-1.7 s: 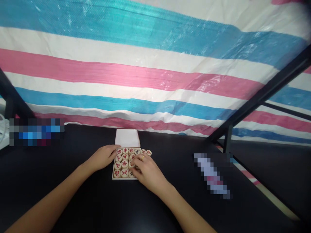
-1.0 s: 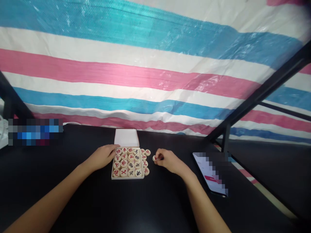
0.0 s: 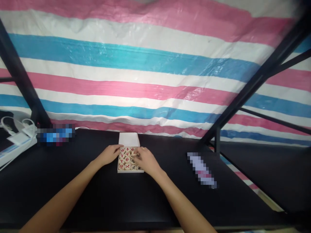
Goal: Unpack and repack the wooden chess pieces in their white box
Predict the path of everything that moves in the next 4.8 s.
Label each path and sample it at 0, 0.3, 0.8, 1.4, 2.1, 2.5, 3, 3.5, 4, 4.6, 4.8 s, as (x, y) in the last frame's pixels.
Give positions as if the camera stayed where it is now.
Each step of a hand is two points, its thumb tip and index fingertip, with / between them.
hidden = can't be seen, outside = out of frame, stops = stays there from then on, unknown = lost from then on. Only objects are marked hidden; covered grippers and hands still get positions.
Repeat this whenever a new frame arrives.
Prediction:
round wooden chess piece, red character: (134, 154) (156, 161) (150, 161) stops
round wooden chess piece, red character: hidden hidden hidden (134, 152) (154, 168) stops
round wooden chess piece, red character: (127, 166) (127, 166) (127, 166) (127, 166) (127, 166) (127, 166) (128, 166) (157, 148) (152, 152) stops
left hand: (120, 149)/(125, 146) (116, 149)/(121, 145) (114, 148)/(121, 141) (118, 150)/(124, 147) stops
right hand: (137, 156)/(136, 155) (155, 160)/(157, 161) (151, 159)/(150, 159) (136, 152)/(135, 152) (156, 173)/(153, 161) (153, 171)/(153, 162) (127, 168)/(129, 168) (156, 149)/(155, 148) (153, 151)/(151, 150) (131, 163)/(128, 162) (129, 166)/(128, 165)

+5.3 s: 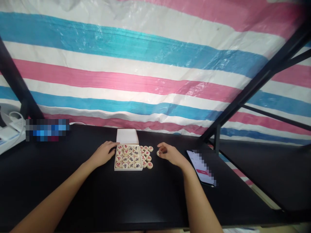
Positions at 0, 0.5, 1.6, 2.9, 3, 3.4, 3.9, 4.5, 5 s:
round wooden chess piece, red character: (159, 153) (153, 154) stops
round wooden chess piece, red character: (125, 151) (125, 151) (125, 151) (128, 154) (132, 151) (162, 159) (155, 159) stops
right hand: (159, 154)/(156, 147) (152, 156)/(153, 151) (128, 157)/(126, 154) (128, 157)/(127, 154) (134, 153)/(132, 151) (161, 161)/(158, 153) (154, 163)/(152, 151) (152, 170)/(151, 147) (157, 166)/(152, 147)

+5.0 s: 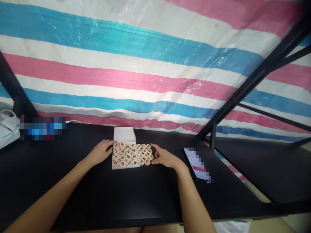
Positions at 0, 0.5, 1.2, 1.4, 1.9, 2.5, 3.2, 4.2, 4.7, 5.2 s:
round wooden chess piece, red character: (116, 162) (116, 162) (117, 162) (124, 157) (157, 163) hidden hidden (153, 162) stops
round wooden chess piece, red character: (116, 157) (116, 157) (116, 157) (116, 157) (116, 157) (116, 157) (133, 142) (146, 145) (152, 147) (152, 147)
round wooden chess piece, red character: (122, 145) (122, 145) (122, 145) (122, 145) (122, 145) (122, 145) (122, 145) (122, 145) (124, 147) (156, 143)
right hand: (154, 163)/(150, 145) (149, 151)/(146, 144) (118, 164)/(117, 166) (124, 159)/(122, 160) (158, 163)/(158, 166) (139, 165)/(136, 163) (133, 144)/(131, 140) (151, 145)/(146, 140) (124, 150)/(122, 149) (156, 145)/(153, 138)

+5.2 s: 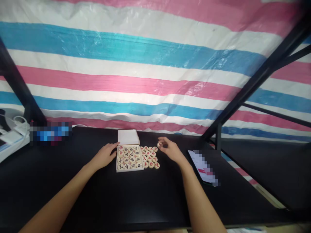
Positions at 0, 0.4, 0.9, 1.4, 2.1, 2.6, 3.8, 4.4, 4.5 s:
round wooden chess piece, red character: (159, 145) (159, 154) stops
round wooden chess piece, red character: (120, 153) (120, 153) (120, 153) (122, 154) (128, 152) (166, 158) hidden hidden hidden
round wooden chess piece, red character: (121, 148) (121, 148) (121, 148) (121, 148) (121, 148) (121, 148) (121, 149) (130, 153) (132, 153)
left hand: (116, 150)/(120, 142) (116, 151)/(120, 144) (116, 150)/(120, 144) (116, 150)/(121, 145) (116, 150)/(121, 145) (116, 150)/(121, 145) (122, 150)/(121, 146) (131, 155)/(129, 153) (131, 154)/(131, 154)
right hand: (158, 147)/(156, 140) (158, 157)/(157, 147) (140, 149)/(137, 147) (123, 158)/(122, 157) (130, 153)/(127, 149) (165, 161)/(165, 157) (148, 144)/(147, 143) (132, 154)/(130, 155) (134, 155)/(133, 155)

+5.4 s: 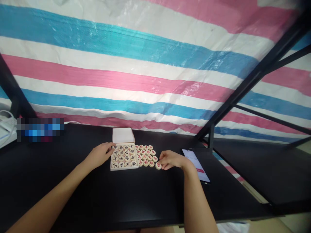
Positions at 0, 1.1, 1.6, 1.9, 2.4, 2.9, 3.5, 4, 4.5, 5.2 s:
round wooden chess piece, black character: hidden (131, 148) (126, 152) (120, 154) (109, 148) stops
round wooden chess piece, black character: hidden hidden hidden hidden hidden (132, 151) (124, 152) (106, 154) (108, 153) (109, 152)
left hand: (114, 149)/(117, 146) (114, 150)/(117, 147) (117, 148)/(118, 147) (119, 152)/(120, 153) (107, 147)/(107, 149) (108, 144)/(109, 145) (124, 154)/(122, 155) (107, 152)/(102, 155) (109, 149)/(104, 154) (109, 154)/(110, 147)
right hand: (156, 164)/(160, 161) (131, 153)/(130, 150) (127, 157)/(125, 152) (121, 158)/(121, 156) (135, 158)/(130, 155) (134, 160)/(131, 156) (123, 153)/(125, 154) (129, 156)/(128, 155) (124, 160)/(128, 158) (128, 156)/(129, 159)

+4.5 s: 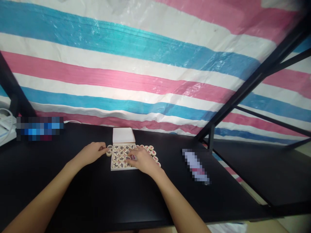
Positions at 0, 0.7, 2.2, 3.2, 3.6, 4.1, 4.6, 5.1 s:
round wooden chess piece, black character: hidden (131, 156) (107, 161) (108, 158) (108, 158) (108, 158) (108, 158) hidden
round wooden chess piece, black character: hidden hidden hidden hidden (128, 156) (105, 167) (107, 165) (108, 165)
round wooden chess piece, black character: hidden hidden hidden hidden hidden hidden (128, 160) (121, 157)
left hand: (109, 149)/(104, 153) (109, 154)/(110, 147) (108, 160)/(102, 162) (107, 146)/(107, 145) (121, 155)/(119, 157) (109, 166)/(103, 166) (110, 161)/(100, 166) (121, 157)/(117, 159)
right hand: (125, 161)/(128, 158) (128, 156)/(130, 159) (127, 166)/(127, 160) (132, 165)/(131, 158) (128, 160)/(125, 154) (127, 162)/(125, 160) (127, 163)/(126, 158) (121, 161)/(123, 160)

